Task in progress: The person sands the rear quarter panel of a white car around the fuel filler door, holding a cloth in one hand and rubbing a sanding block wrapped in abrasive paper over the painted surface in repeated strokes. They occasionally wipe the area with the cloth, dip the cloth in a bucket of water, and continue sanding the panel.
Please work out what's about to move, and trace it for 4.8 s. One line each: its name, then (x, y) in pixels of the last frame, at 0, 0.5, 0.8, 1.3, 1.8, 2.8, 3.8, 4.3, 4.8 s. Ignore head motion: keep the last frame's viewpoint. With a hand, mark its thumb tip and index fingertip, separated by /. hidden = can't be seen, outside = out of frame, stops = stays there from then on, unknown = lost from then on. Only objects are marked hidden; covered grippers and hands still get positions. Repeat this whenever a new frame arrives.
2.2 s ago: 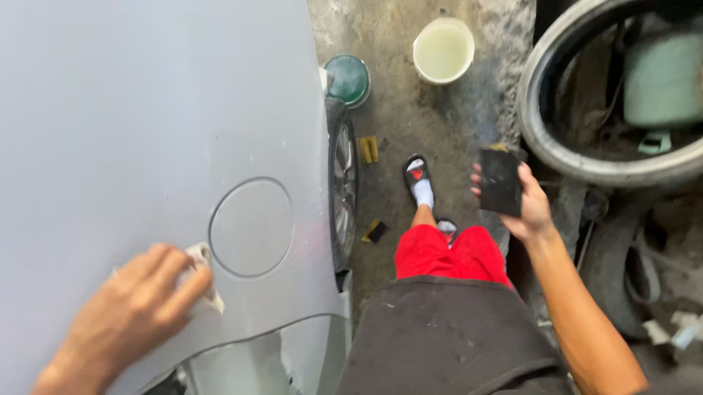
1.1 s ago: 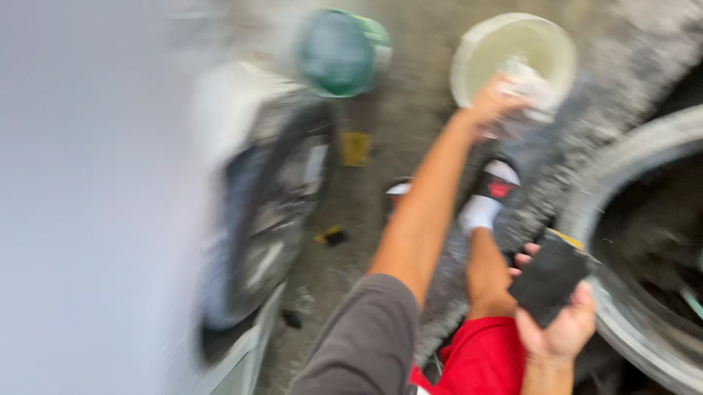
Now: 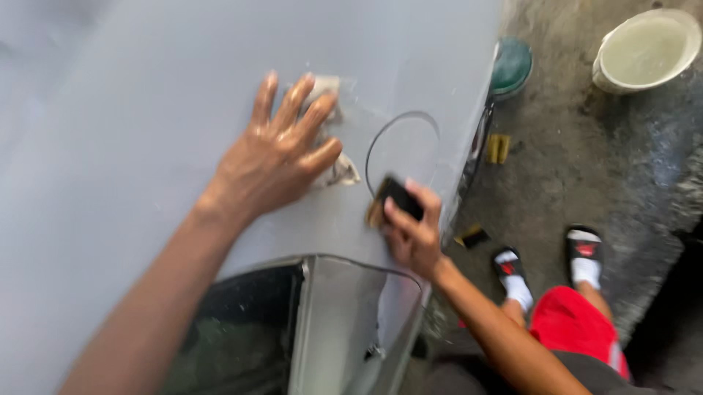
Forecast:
off-white cloth rag: (325, 132) (340, 198) (344, 202) (349, 207) (349, 207) (360, 211) (356, 217) stops
sanding block wrapped in black sandpaper: (395, 202) (427, 105) (411, 160) (433, 138) (424, 205) (412, 205) (436, 170) (409, 148) (438, 175)
left hand: (318, 155)/(317, 143) (335, 194)/(337, 189) (327, 199)/(333, 194) (339, 217)/(343, 209) (337, 219)/(342, 212) (350, 207)/(349, 201) (340, 211)/(347, 203) stops
right hand: (388, 209)/(390, 188) (417, 164)/(427, 143) (408, 182)/(418, 157) (420, 170)/(428, 145) (426, 192)/(433, 164) (407, 191)/(413, 168) (415, 185)/(415, 159) (415, 183)/(408, 165) (433, 167)/(429, 147)

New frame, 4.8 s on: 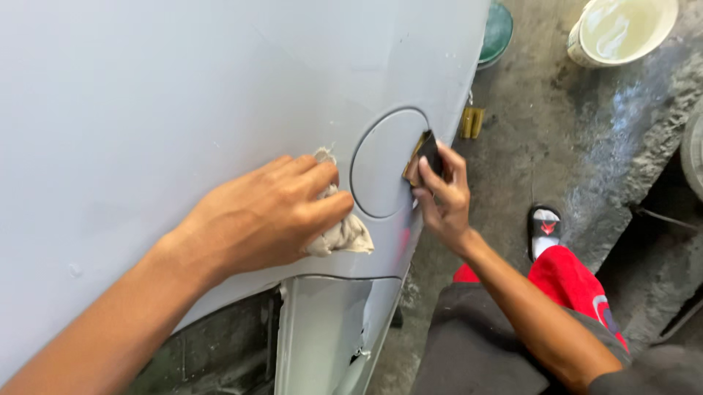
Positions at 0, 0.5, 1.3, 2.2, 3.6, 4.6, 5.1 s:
off-white cloth rag: (338, 219) (339, 219) (342, 216) (345, 220) (352, 224) (345, 206) (337, 208)
sanding block wrapped in black sandpaper: (424, 160) (419, 160) (430, 148) (407, 195) (457, 187) (391, 173) (402, 194)
left hand: (314, 215)/(328, 201) (314, 213)/(327, 204) (330, 216)/(338, 198) (328, 214)/(340, 201) (332, 214)/(334, 208) (382, 230)/(368, 209) (353, 219)/(350, 210)
right hand: (419, 151)/(415, 128) (406, 180)/(408, 151) (415, 173)/(422, 147) (388, 212)/(384, 200) (505, 173)/(437, 155) (391, 219)/(382, 166) (401, 279)/(396, 162)

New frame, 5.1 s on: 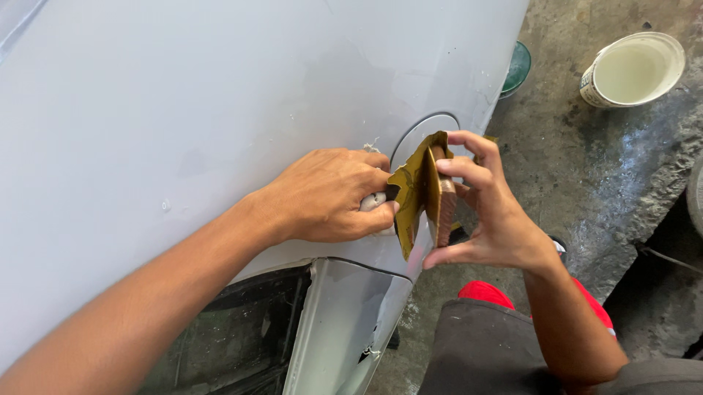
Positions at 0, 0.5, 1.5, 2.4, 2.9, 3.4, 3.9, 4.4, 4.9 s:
off-white cloth rag: (375, 201) (373, 202) (371, 206) (381, 203) (393, 197) (391, 197) (385, 207) (384, 211) (380, 213)
sanding block wrapped in black sandpaper: (435, 193) (430, 203) (423, 206) (411, 176) (469, 173) (486, 173) (448, 200) (432, 212) (439, 199)
left hand: (390, 210)/(384, 205) (390, 213)/(377, 206) (384, 217)/(358, 211) (411, 220)/(362, 215) (420, 206)/(400, 203) (415, 205)/(406, 198) (399, 230)/(438, 168) (398, 235)/(432, 184) (395, 234)/(448, 189)
right hand: (425, 272)/(436, 162) (415, 256)/(427, 174) (411, 260)/(420, 174) (411, 235)/(427, 155) (505, 174)/(442, 148) (520, 169)/(461, 147) (495, 178)/(455, 174) (493, 182)/(434, 186) (503, 170)/(440, 169)

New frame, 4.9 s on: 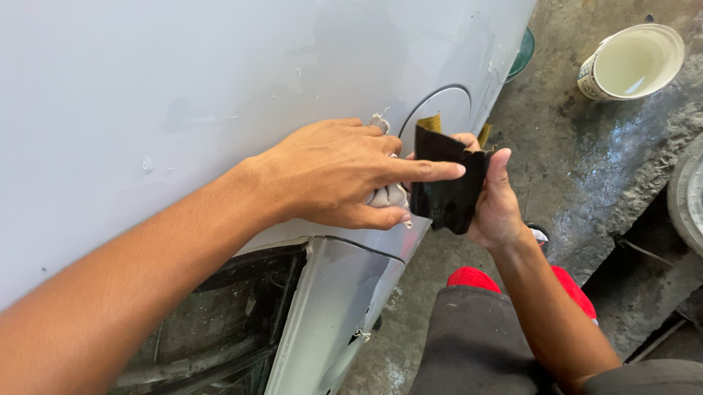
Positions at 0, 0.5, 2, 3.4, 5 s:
off-white cloth rag: (387, 191) (391, 184) (397, 181) (359, 151) (369, 157)
sanding block wrapped in black sandpaper: (448, 179) (478, 182) (467, 128) (417, 181) (474, 104)
left hand: (401, 214)/(461, 168) (406, 210)/(442, 134) (416, 206)/(408, 166) (367, 166)/(364, 151) (387, 174)/(384, 149)
right hand: (517, 152)/(447, 148) (526, 174)/(481, 139) (472, 147)/(486, 118) (416, 162)/(420, 150) (453, 131)/(459, 114)

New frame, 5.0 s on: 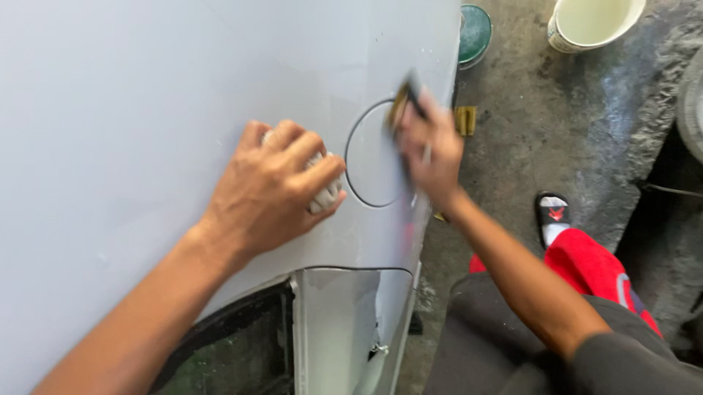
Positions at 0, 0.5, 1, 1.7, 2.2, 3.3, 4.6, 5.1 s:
off-white cloth rag: (319, 184) (319, 194) (314, 200) (317, 198) (322, 197) (318, 178) (311, 163) (304, 167)
sanding block wrapped in black sandpaper: (408, 108) (401, 149) (403, 144) (395, 169) (408, 89) (421, 133) (378, 87) (397, 171)
left hand: (341, 194)/(329, 173) (329, 192)/(332, 182) (316, 195)/(321, 188) (326, 208)/(328, 183) (329, 212)/(332, 183) (323, 186)/(328, 166) (327, 168)/(323, 151) (316, 175)/(315, 158)
right hand: (399, 136)/(394, 121) (399, 151)/(411, 117) (400, 148)/(407, 115) (383, 175)/(384, 139) (406, 155)/(400, 136) (412, 123)/(410, 117) (368, 120)/(365, 96) (397, 179)/(410, 143)

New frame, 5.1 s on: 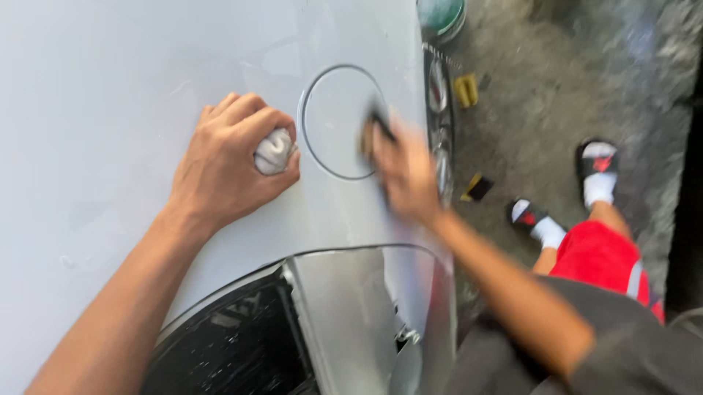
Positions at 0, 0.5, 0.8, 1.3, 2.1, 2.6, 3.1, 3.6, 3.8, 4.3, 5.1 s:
off-white cloth rag: (274, 150) (271, 152) (270, 153) (268, 155) (274, 153) (280, 150) (285, 149) (280, 151) (285, 152) (275, 159) (256, 168)
sanding block wrapped in black sandpaper: (377, 134) (382, 142) (391, 169) (394, 93) (398, 169) (350, 147) (393, 157) (337, 163) (401, 156) (396, 121) (384, 171)
left hand: (290, 157)/(282, 138) (287, 157)/(282, 138) (286, 157)/(282, 141) (290, 159)/(284, 139) (289, 160)/(282, 141) (298, 158)/(290, 136) (299, 156)/(292, 134) (300, 159)/(291, 134) (297, 158)/(290, 137) (292, 164)/(285, 142) (277, 172)/(272, 152)
right hand: (379, 143)/(381, 99) (373, 143)/(370, 111) (382, 145)/(372, 111) (387, 127)/(378, 95) (382, 167)/(373, 135) (364, 181)/(352, 166) (369, 169)/(361, 168) (354, 179)/(351, 180) (372, 166)/(368, 169) (391, 143)/(393, 137) (381, 190)/(369, 172)

